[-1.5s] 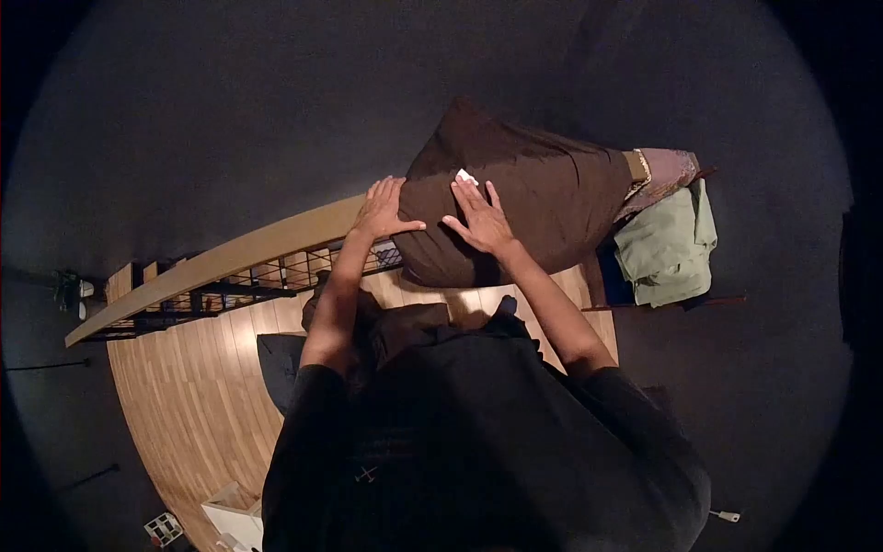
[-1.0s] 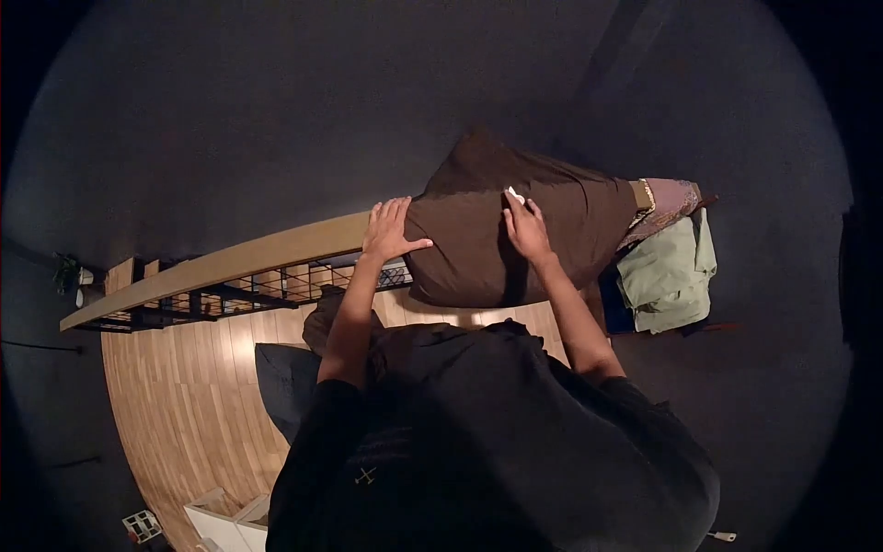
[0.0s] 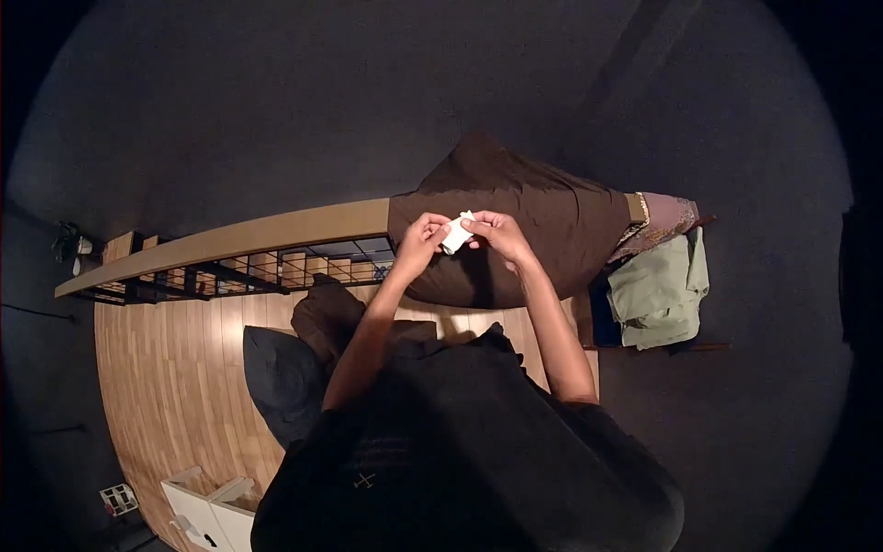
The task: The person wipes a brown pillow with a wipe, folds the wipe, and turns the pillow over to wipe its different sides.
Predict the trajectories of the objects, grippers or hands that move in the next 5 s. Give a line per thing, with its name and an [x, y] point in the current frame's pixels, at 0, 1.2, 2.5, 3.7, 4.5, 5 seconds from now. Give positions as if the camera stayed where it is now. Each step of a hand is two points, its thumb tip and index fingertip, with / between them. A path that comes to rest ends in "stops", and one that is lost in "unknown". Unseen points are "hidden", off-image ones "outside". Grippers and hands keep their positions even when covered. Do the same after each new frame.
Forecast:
white wipe: [458, 232] [470, 192] [536, 201] [618, 199] [609, 200] [628, 199]
left hand: [446, 232]/[449, 226] [423, 239]/[404, 194] [426, 236]/[405, 193] [519, 209]/[499, 186] stops
right hand: [467, 222]/[462, 222] [451, 218]/[458, 194] [518, 228]/[529, 202] [598, 221]/[608, 199] [595, 221]/[603, 198] [613, 214]/[624, 196]

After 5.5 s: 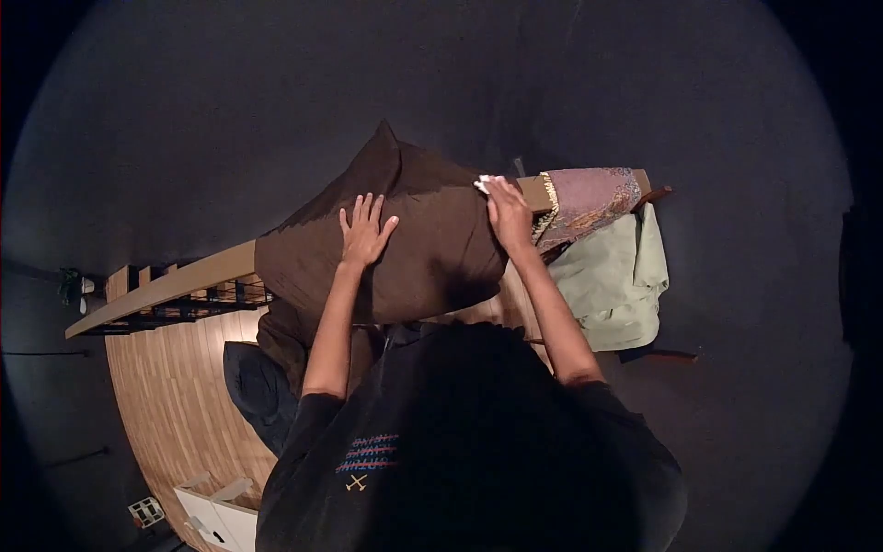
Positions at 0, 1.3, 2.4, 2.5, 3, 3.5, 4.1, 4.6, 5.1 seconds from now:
white wipe: [487, 184] [492, 192] [423, 215] [420, 210] [441, 194] [398, 212] [402, 210] [361, 276] [341, 284]
left hand: [394, 219]/[375, 197] [448, 409]/[469, 408] [338, 435]/[343, 427] [331, 422]/[333, 412] [368, 229]/[357, 206] [348, 236]/[338, 205] [337, 225]/[334, 211] [339, 224]/[336, 210] [323, 225]/[320, 206]
right hand: [491, 200]/[488, 182] [484, 220]/[486, 192] [427, 232]/[424, 214] [413, 237]/[413, 215] [426, 222]/[441, 193] [392, 240]/[396, 210] [384, 241]/[393, 211] [365, 304]/[357, 273] [350, 307]/[339, 277]

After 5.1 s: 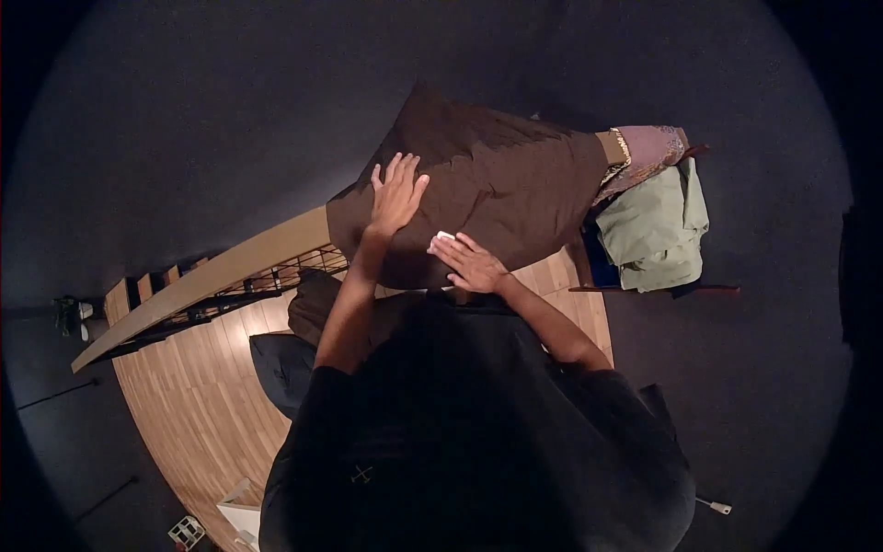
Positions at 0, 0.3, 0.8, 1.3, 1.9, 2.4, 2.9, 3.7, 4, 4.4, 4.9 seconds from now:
white wipe: [441, 243] [431, 253] [444, 254] [468, 247] [422, 218] [384, 230] [383, 257] [429, 216] [451, 248] [458, 255] [470, 244]
left hand: [423, 179]/[413, 158] [361, 208]/[342, 190] [372, 211]/[359, 189] [375, 203]/[358, 184] [376, 203]/[358, 185] [370, 207]/[359, 185] stops
right hand: [453, 268]/[440, 235] [434, 277]/[422, 243] [439, 293]/[436, 260] [457, 283]/[461, 250] [411, 266]/[417, 225] [380, 278]/[376, 237] [389, 295]/[376, 262] [415, 254]/[422, 216] [438, 285]/[444, 249] [442, 283]/[450, 248] unknown

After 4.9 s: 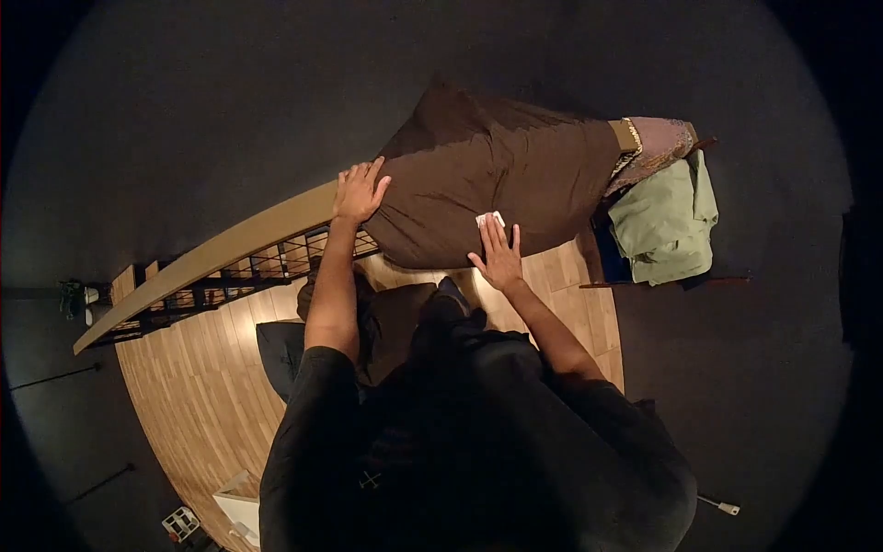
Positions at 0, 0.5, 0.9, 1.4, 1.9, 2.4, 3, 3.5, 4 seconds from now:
white wipe: [487, 222] [498, 211] [506, 195] [522, 217] [531, 221] [543, 205] [561, 190] [575, 177] [592, 163]
left hand: [385, 179]/[377, 157] [386, 180]/[378, 158] [386, 180]/[377, 159] [386, 178]/[377, 158] [382, 180]/[375, 160] [475, 177]/[460, 149] [479, 170]/[445, 145] [479, 172]/[443, 146] unknown

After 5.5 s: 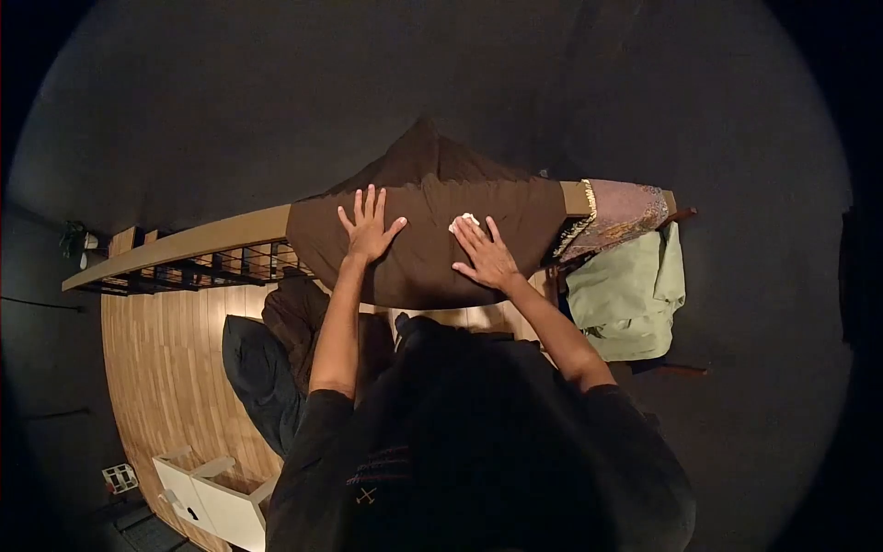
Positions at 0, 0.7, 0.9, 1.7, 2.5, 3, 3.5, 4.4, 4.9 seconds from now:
white wipe: [464, 224] [519, 252] [548, 218] [514, 256] [464, 273] [433, 257] [423, 248] [375, 250] [355, 241]
right hand: [458, 270]/[458, 231] [497, 281]/[512, 249] [515, 240]/[541, 215] [481, 285]/[507, 255] [453, 309]/[455, 273] [435, 303]/[425, 267] [420, 281]/[421, 242] [388, 297]/[367, 266] [366, 293]/[348, 261]

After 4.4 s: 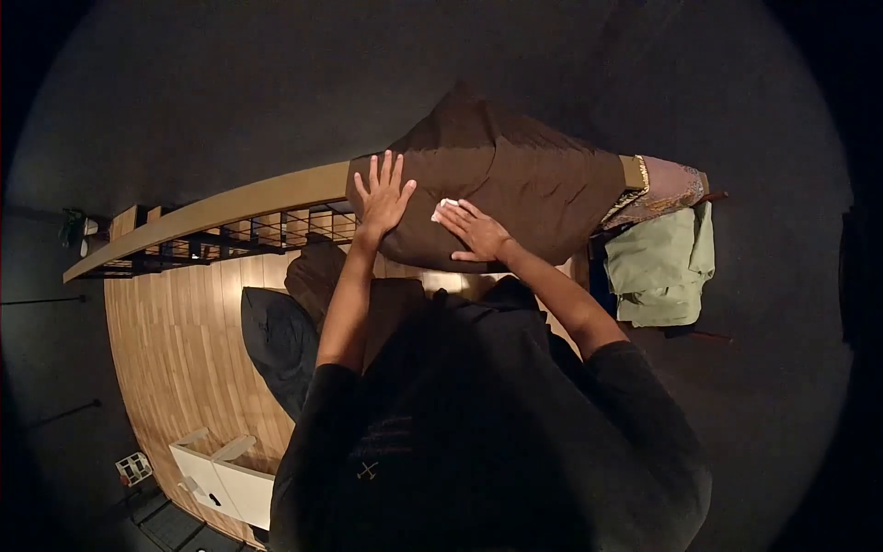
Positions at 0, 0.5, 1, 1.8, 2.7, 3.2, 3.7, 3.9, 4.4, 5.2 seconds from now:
white wipe: [446, 211] [426, 201] [469, 245] [476, 195] [443, 203] [420, 184] [420, 162] [383, 158] [398, 164] [451, 202]
right hand: [459, 261]/[438, 228] [438, 256]/[418, 222] [476, 264]/[474, 227] [462, 252]/[455, 217] [495, 190]/[498, 171] [514, 165]/[536, 144] [514, 164]/[536, 144] [514, 164]/[537, 145] [514, 164]/[537, 144] [467, 196]/[465, 195]

